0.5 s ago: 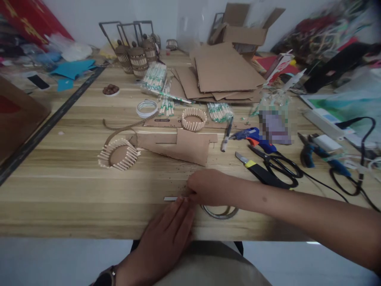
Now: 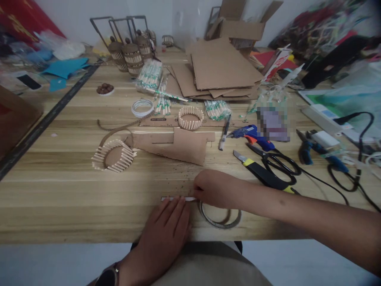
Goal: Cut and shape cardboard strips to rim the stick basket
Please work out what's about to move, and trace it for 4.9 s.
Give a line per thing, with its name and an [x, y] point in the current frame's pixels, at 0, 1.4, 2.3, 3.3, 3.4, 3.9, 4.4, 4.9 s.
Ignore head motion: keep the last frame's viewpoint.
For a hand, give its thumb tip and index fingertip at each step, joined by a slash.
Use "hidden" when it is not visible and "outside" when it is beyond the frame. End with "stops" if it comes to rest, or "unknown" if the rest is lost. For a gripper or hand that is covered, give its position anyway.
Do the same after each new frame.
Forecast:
roll of double-sided tape: [220, 212] [263, 222] [264, 219] [236, 213] [236, 213] [238, 214] [241, 213] [251, 209]
long narrow cardboard strip: [189, 199] [209, 200] [209, 200] [189, 197] [189, 197] [182, 195] stops
left hand: [186, 222]/[189, 208] [191, 216]/[192, 201] [191, 214]/[192, 201] [179, 220]/[183, 204] [173, 218]/[176, 201] [201, 223]/[203, 204] [201, 223]/[204, 205] [217, 231]/[213, 203]
right hand: [197, 190]/[200, 197] [227, 199]/[238, 206] [228, 200]/[234, 206] [207, 195]/[214, 205] [206, 195]/[215, 205] [208, 192]/[218, 206] [217, 195]/[225, 207] [224, 195]/[230, 201]

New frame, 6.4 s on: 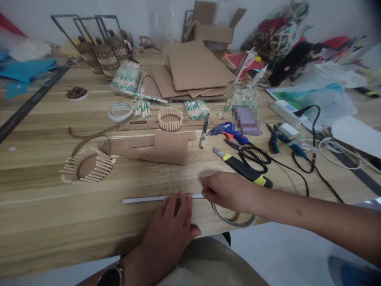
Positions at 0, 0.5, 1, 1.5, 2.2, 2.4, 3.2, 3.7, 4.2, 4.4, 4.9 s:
roll of double-sided tape: [233, 211] [234, 212] [228, 209] [237, 210] [245, 214] [246, 213] [246, 209] [231, 207] [207, 194] stops
long narrow cardboard strip: [166, 198] [166, 198] [159, 207] [166, 205] [167, 205] [166, 205] [165, 205] [148, 211] [139, 211] [136, 210] [126, 228]
left hand: [199, 227]/[190, 199] [197, 227]/[190, 198] [199, 220]/[188, 203] [196, 219]/[199, 205] [201, 215]/[199, 201] [202, 216]/[199, 201] [200, 216]/[200, 202] [196, 201]/[201, 195] [185, 194]/[186, 206] [182, 195]/[184, 205] [186, 197]/[194, 195]
right hand: [205, 191]/[210, 194] [206, 191]/[211, 194] [203, 194]/[202, 194] [211, 193]/[222, 204] [216, 195]/[219, 199] [217, 194]/[220, 198] [216, 193]/[217, 195] [213, 193]/[214, 198] [205, 188]/[201, 192] [202, 190]/[202, 196] [204, 194]/[198, 193]

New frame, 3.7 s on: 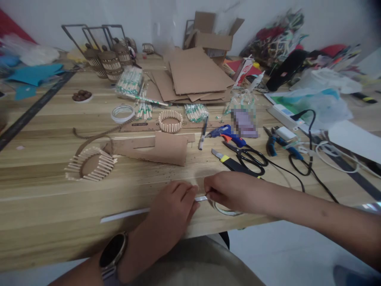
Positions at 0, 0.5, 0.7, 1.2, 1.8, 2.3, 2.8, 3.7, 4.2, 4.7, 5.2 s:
roll of double-sided tape: [227, 207] [204, 193] [203, 192] [205, 191] [204, 182] [193, 178] [189, 145] [190, 147] [190, 147] [190, 147] [186, 133]
long narrow cardboard strip: [148, 210] [139, 209] [136, 207] [126, 224] [96, 246] [165, 195] [167, 179] [194, 175] [229, 203] [193, 204] [180, 168]
round stick basket with cardboard base: [91, 164] [91, 164] [91, 164] [91, 164] [91, 164] [91, 164] [91, 164] [91, 164] [114, 164] [177, 183] [177, 183]
small round stick basket: [170, 122] [170, 122] [170, 122] [170, 122] [170, 122] [170, 122] [170, 122] [170, 122] [170, 122] [170, 122] [163, 112]
notched cardboard offcut: [157, 149] [157, 149] [157, 149] [157, 149] [157, 149] [157, 149] [157, 149] [157, 149] [157, 149] [157, 149] [156, 139]
left hand: [194, 200]/[199, 195] [183, 193]/[184, 205] [180, 195]/[182, 204] [184, 196]/[192, 195] [182, 201]/[187, 206] [171, 189]/[175, 197] [160, 180]/[166, 180] [112, 181]/[118, 175] [106, 190]/[115, 190] [154, 170]/[158, 157] [158, 149]/[155, 134]
right hand: [211, 193]/[212, 199] [203, 188]/[199, 192] [200, 190]/[200, 195] [201, 193]/[196, 192] [198, 192]/[191, 192] [192, 195]/[190, 203] [181, 158]/[181, 161] [236, 138]/[236, 152] [269, 134]/[256, 154] [213, 150]/[214, 157] [193, 137]/[196, 140]

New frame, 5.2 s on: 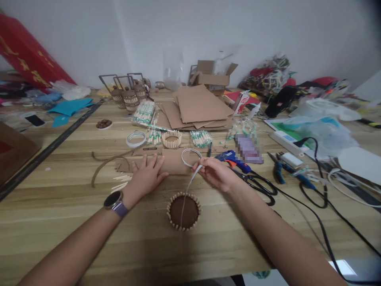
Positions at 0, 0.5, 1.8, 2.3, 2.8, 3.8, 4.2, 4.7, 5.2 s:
roll of double-sided tape: [192, 157] [188, 150] stops
long narrow cardboard strip: [186, 195] [179, 224] [187, 173] [200, 186] [214, 175] [232, 229] [226, 227] [217, 227] [219, 231]
round stick basket with cardboard base: [183, 211] [183, 211] [188, 184] stops
left hand: [165, 173]/[163, 158] [175, 165]/[177, 167] [169, 193]/[168, 208] [173, 207]/[164, 232] [165, 195]/[160, 212] [176, 194]/[171, 204] [176, 202]/[174, 211] [180, 205]/[175, 208] [181, 206]/[174, 209]
right hand: [198, 164]/[201, 167] [206, 170]/[209, 177] [195, 172]/[195, 171] [203, 179]/[210, 181] [255, 151]/[248, 163] [178, 210]/[189, 217] [171, 204]/[183, 213] [175, 197]/[184, 211] [173, 203]/[184, 213]

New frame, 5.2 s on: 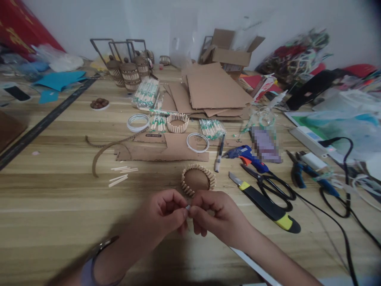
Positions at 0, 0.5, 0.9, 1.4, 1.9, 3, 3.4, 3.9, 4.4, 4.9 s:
long narrow cardboard strip: [242, 254] [237, 252] [237, 256] [186, 207] [245, 278] [226, 257] [233, 260] [243, 267] [228, 256] [228, 256]
left hand: [191, 213]/[182, 214] [189, 218]/[181, 217] [189, 216]/[180, 214] [187, 213]/[180, 212] [185, 216]/[181, 220] [182, 214]/[183, 222] [181, 216]/[184, 221] [184, 214]/[182, 224] [187, 217]/[184, 217] [187, 218]/[184, 218]
right hand: [183, 211]/[195, 221] [185, 209]/[192, 221] [184, 208]/[191, 221] [192, 209]/[187, 212] [192, 209]/[189, 216] [193, 210]/[184, 217] [190, 211]/[185, 215] [191, 213]/[192, 222] [190, 211]/[196, 223] [191, 211]/[198, 224]

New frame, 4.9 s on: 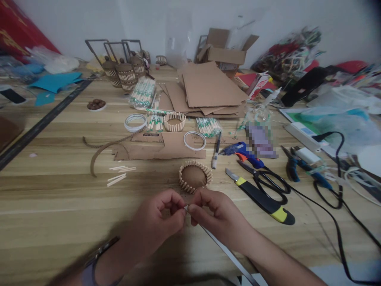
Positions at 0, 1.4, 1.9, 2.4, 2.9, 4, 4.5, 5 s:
long narrow cardboard strip: [224, 247] [185, 204] [185, 204] [223, 253] [236, 264] [182, 182] [166, 189] [191, 196]
white tape backing paper: hidden hidden hidden hidden hidden [252, 194] outside hidden
left hand: [184, 213]/[181, 213] [182, 209]/[182, 213] [182, 207]/[182, 214] [181, 209]/[182, 214] [183, 213]/[183, 218] [133, 168]/[134, 164] [118, 179]/[122, 165] [156, 186]/[153, 174]
right hand: [188, 206]/[195, 218] [190, 202]/[186, 206] [190, 202]/[185, 207] [191, 203]/[186, 210] [193, 205]/[189, 212] [270, 206]/[268, 208] [370, 193]/[374, 206] [355, 160]/[355, 164]

